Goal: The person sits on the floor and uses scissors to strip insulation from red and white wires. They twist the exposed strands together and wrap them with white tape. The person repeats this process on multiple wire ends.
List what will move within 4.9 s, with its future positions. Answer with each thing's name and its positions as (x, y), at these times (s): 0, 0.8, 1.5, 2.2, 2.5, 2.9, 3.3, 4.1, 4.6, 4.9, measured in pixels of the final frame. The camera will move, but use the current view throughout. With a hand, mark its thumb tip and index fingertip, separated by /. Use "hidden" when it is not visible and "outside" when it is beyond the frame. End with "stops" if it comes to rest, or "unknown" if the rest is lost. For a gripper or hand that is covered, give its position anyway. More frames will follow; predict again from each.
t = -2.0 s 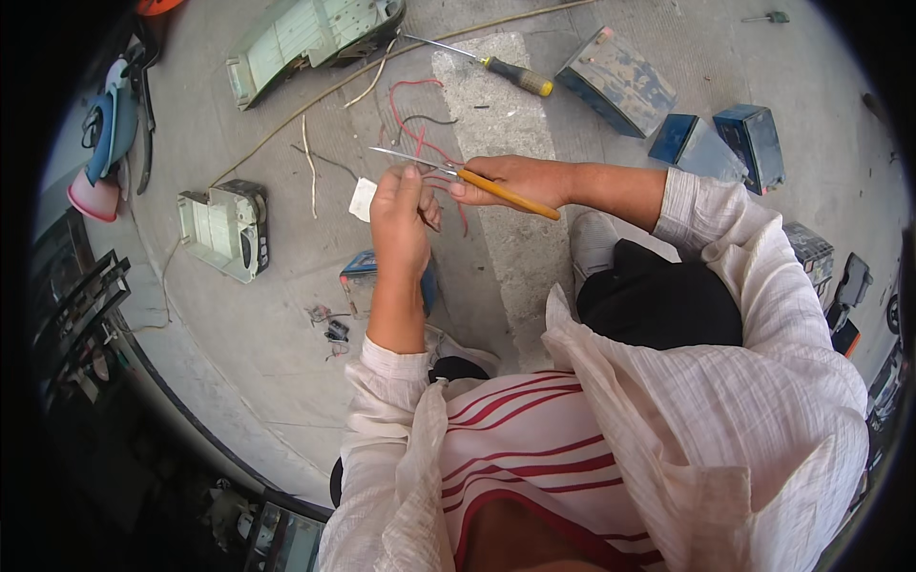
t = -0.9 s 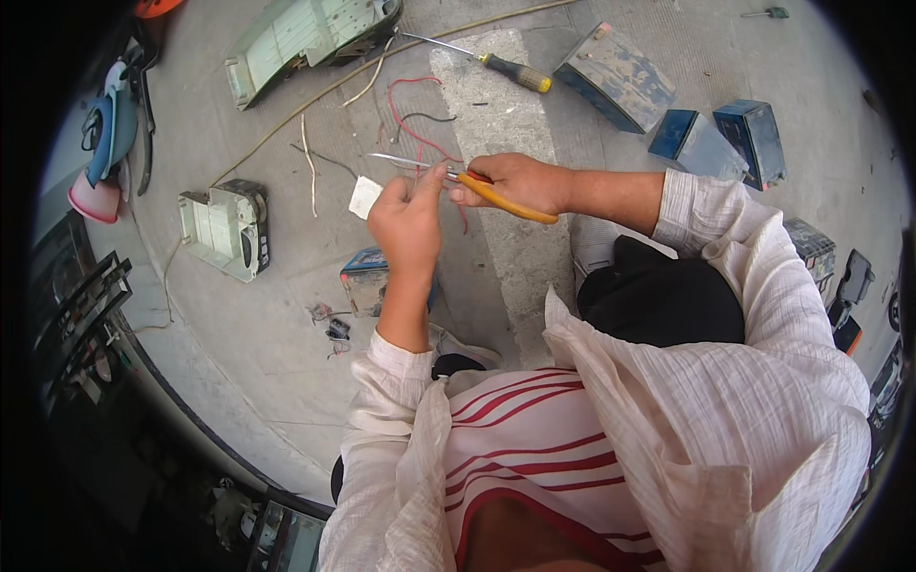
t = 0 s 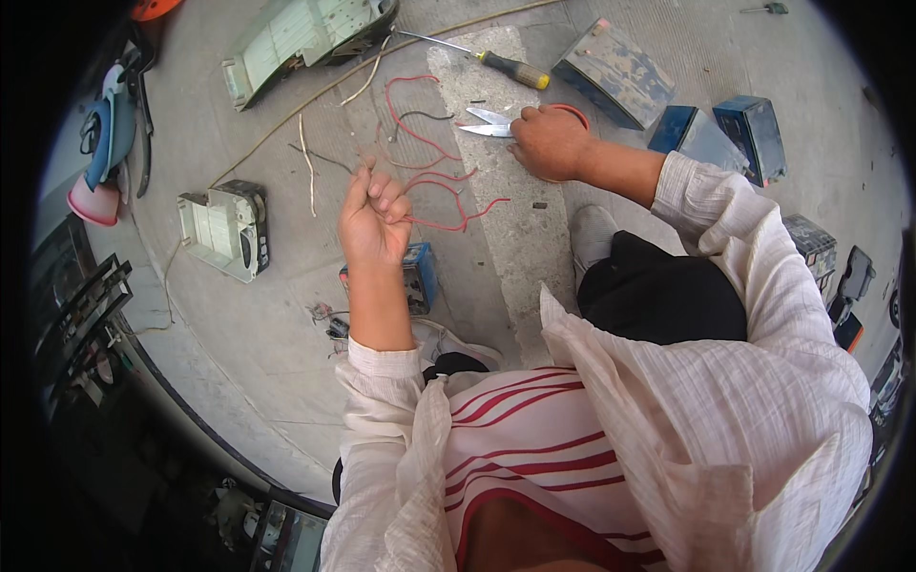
red wire: (426, 223) (399, 207) (432, 192) (433, 200) (430, 201) (435, 206) (453, 248) (431, 258) (376, 217) (434, 206)
left hand: (362, 169)/(371, 159) (308, 174)/(314, 170) (409, 157)/(418, 164) (420, 162)/(429, 170) (414, 165)/(423, 167) (424, 168)/(432, 173) (441, 178)/(452, 183) (437, 194)/(447, 206) (341, 185)/(352, 182) (407, 162)/(418, 153)
right hand: (509, 151)/(518, 135) (492, 193)/(504, 203) (428, 146)/(434, 148) (430, 151)/(431, 150) (435, 154)/(437, 152) (444, 166)/(441, 154) (443, 161)/(443, 158) (474, 114)/(477, 115) outside (435, 153)/(435, 150)

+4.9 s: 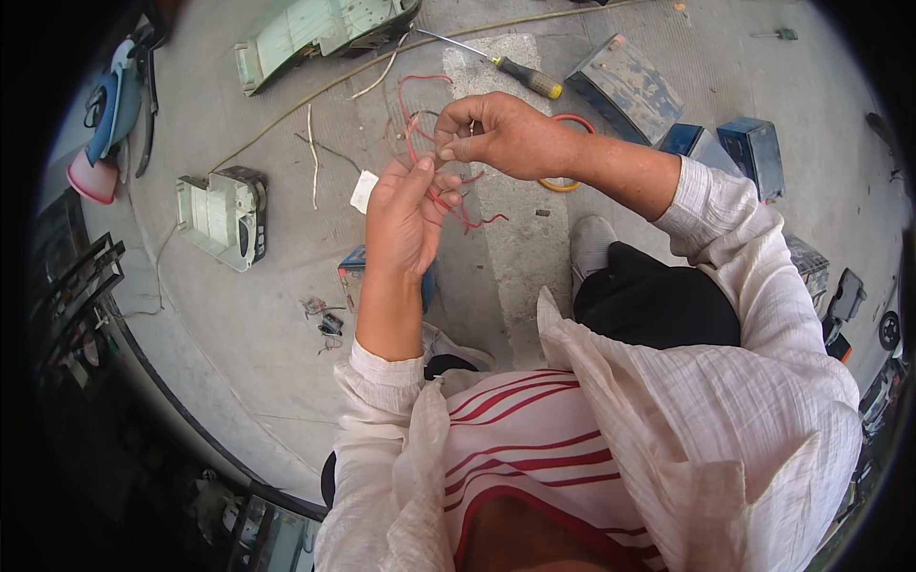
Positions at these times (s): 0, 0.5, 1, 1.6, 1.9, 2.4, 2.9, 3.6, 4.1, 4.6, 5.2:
red wire: (444, 206) (444, 196) (430, 173) (475, 226) (450, 193) hidden hidden (447, 185) (442, 179) (456, 200) hidden
left hand: (420, 160)/(431, 152) (442, 161)/(450, 159) (438, 166)/(445, 164) (479, 195)/(485, 204) (471, 185)/(476, 191) (465, 180)/(476, 189) (477, 179)/(487, 184) (469, 177)/(477, 182) (467, 179)/(474, 184) (468, 175)/(478, 179) (486, 208)/(494, 211)
right hand: (448, 153)/(448, 150) (459, 152)/(455, 147) (462, 131)/(463, 117) (463, 179)/(455, 172) (465, 181)/(458, 173) (477, 177)/(464, 167) (466, 166)/(465, 156) (462, 156)/(458, 145) (454, 156)/(450, 153) (453, 163)/(454, 163) (468, 198)/(461, 192)

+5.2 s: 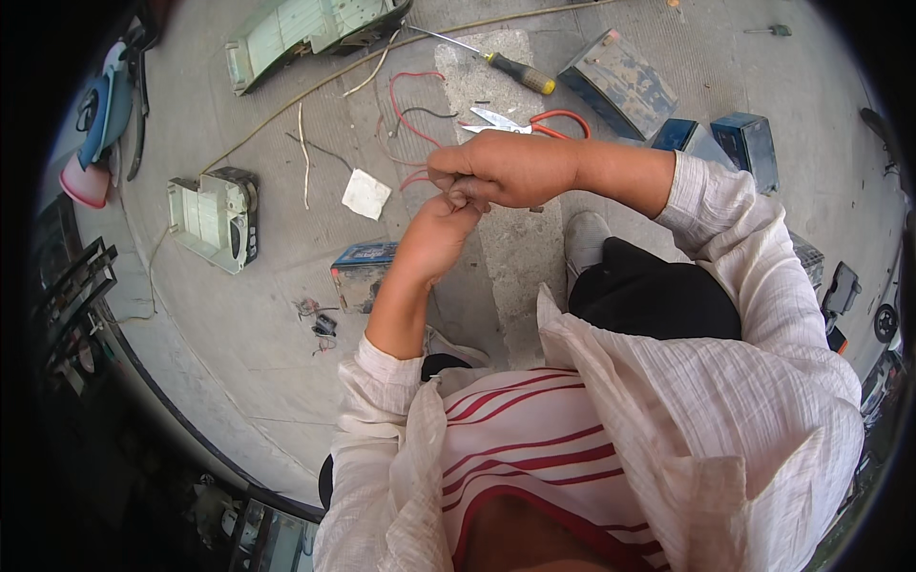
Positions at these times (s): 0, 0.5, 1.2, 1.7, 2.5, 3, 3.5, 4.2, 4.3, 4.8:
red wire: hidden hidden (458, 259) (461, 263) (459, 282) (448, 278) (437, 198) (455, 279) stops
left hand: (479, 205)/(487, 208) (484, 198)/(491, 203) (469, 197)/(471, 199) (471, 201)/(471, 208) (484, 215)/(485, 224) (462, 212)/(460, 223) (454, 196)/(462, 203) (477, 216)/(479, 225) (482, 223)/(480, 230) (483, 209)/(487, 221)
right hand: (461, 195)/(454, 189) (470, 184)/(469, 182) (451, 186)/(448, 172) (454, 175)/(442, 164) (454, 205)/(457, 205) (472, 109)/(477, 114) (467, 178)/(452, 175) (457, 203)/(450, 199) (459, 210)/(451, 205) (462, 189)/(465, 186)

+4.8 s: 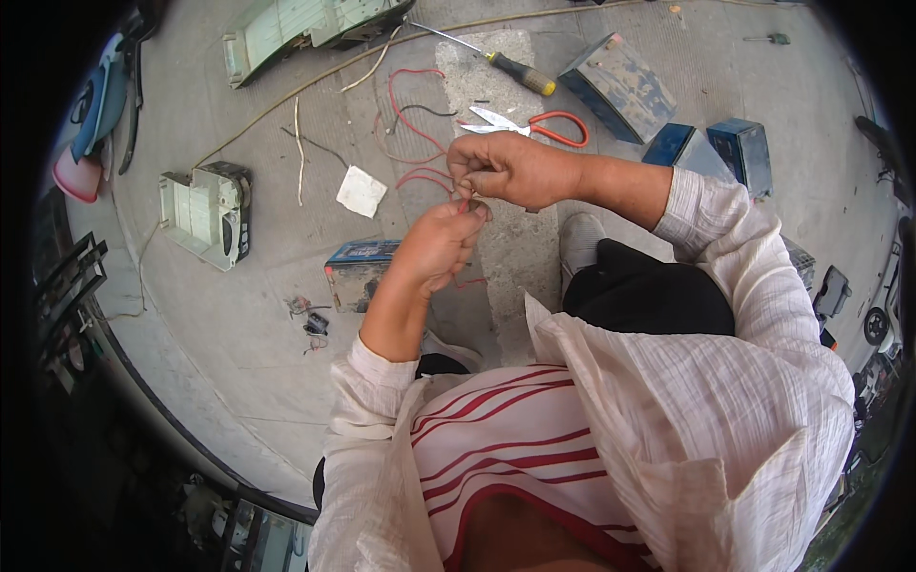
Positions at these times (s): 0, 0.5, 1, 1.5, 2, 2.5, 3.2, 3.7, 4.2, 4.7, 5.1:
red wire: (457, 280) (428, 192) (436, 190) (485, 266) (500, 280) (451, 201) (448, 202) (450, 204) (451, 205) (451, 207) (468, 277)
left hand: (483, 209)/(487, 221) (446, 178)/(453, 182) (455, 178)/(457, 185) (475, 195)/(473, 204) (501, 210)/(502, 219) (466, 192)/(471, 197) (459, 189)/(463, 197) (459, 192)/(459, 200) (458, 193)/(458, 202) (462, 194)/(466, 201) (475, 210)/(474, 223)
right hand: (464, 188)/(467, 186) (452, 188)/(449, 168) (460, 174)/(454, 164) (451, 191)/(444, 181) (462, 117)/(464, 104) (465, 193)/(468, 178) (472, 181)/(459, 175) (474, 187)/(464, 177) (477, 184)/(466, 179) (478, 190)/(465, 179) (467, 204)/(459, 194)

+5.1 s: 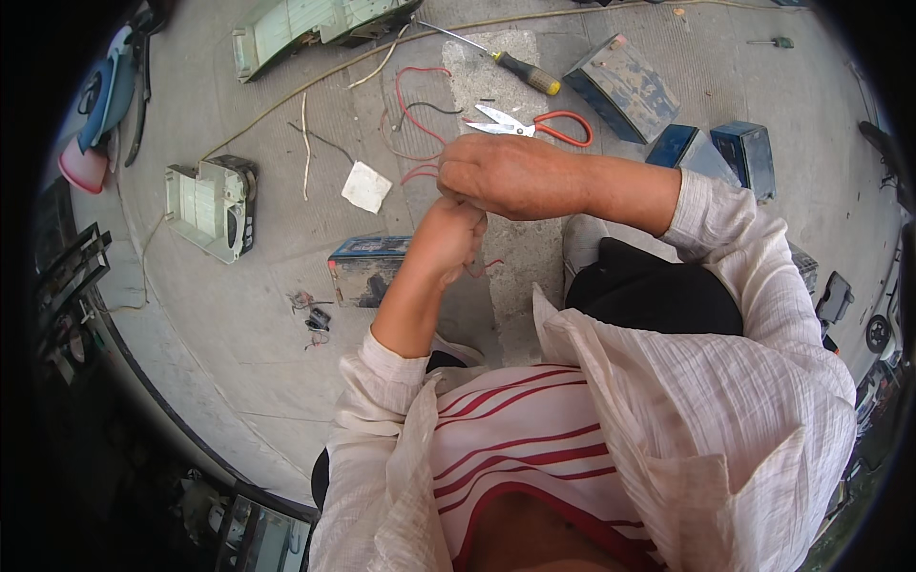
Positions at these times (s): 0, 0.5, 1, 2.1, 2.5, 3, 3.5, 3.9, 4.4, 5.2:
red wire: (471, 270) (449, 225) (435, 273) (433, 274) (425, 278) (440, 270) (334, 303) (417, 247) (427, 229) (405, 211)
left hand: (479, 205)/(478, 217) (470, 220)/(476, 224) (446, 273)/(445, 289) (441, 279)/(441, 293) (434, 282)/(430, 301) (452, 277)/(455, 291) (335, 273)/(344, 281) (396, 162)/(406, 166) (418, 154)/(432, 159) (428, 172)/(435, 186)
right hand: (471, 198)/(463, 187) (450, 190)/(451, 197) (459, 239)/(460, 237) (465, 231)/(464, 229) (466, 218)/(466, 216) (443, 156)/(439, 158) (568, 13)/(565, 18) (426, 164)/(428, 161) (440, 154)/(439, 144) (449, 167)/(445, 159)

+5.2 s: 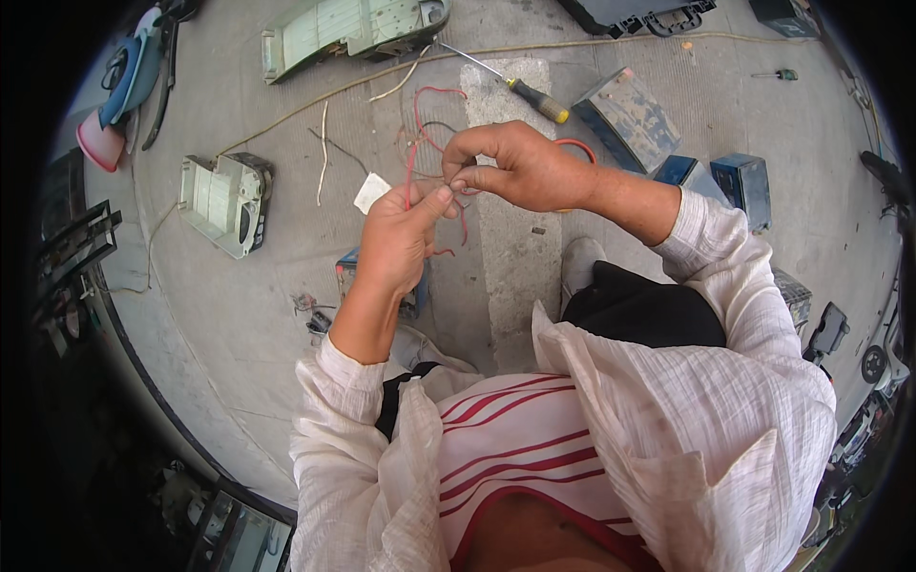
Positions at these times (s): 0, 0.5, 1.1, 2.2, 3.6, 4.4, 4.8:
red wire: (417, 222) (428, 241) (404, 220) (418, 203) (438, 260) (443, 218) (428, 211)
left hand: (441, 188)/(446, 200) (418, 167)/(429, 165) (383, 163)/(392, 167) (438, 190)/(444, 197) (455, 198)/(465, 211) (440, 212)/(431, 208) (406, 205)/(393, 200)
right hand: (461, 184)/(457, 177) (432, 209)/(418, 195) (493, 182)/(500, 193) (472, 154)/(467, 140) (455, 162)/(443, 167) (458, 205)/(461, 211) (487, 176)/(489, 175)

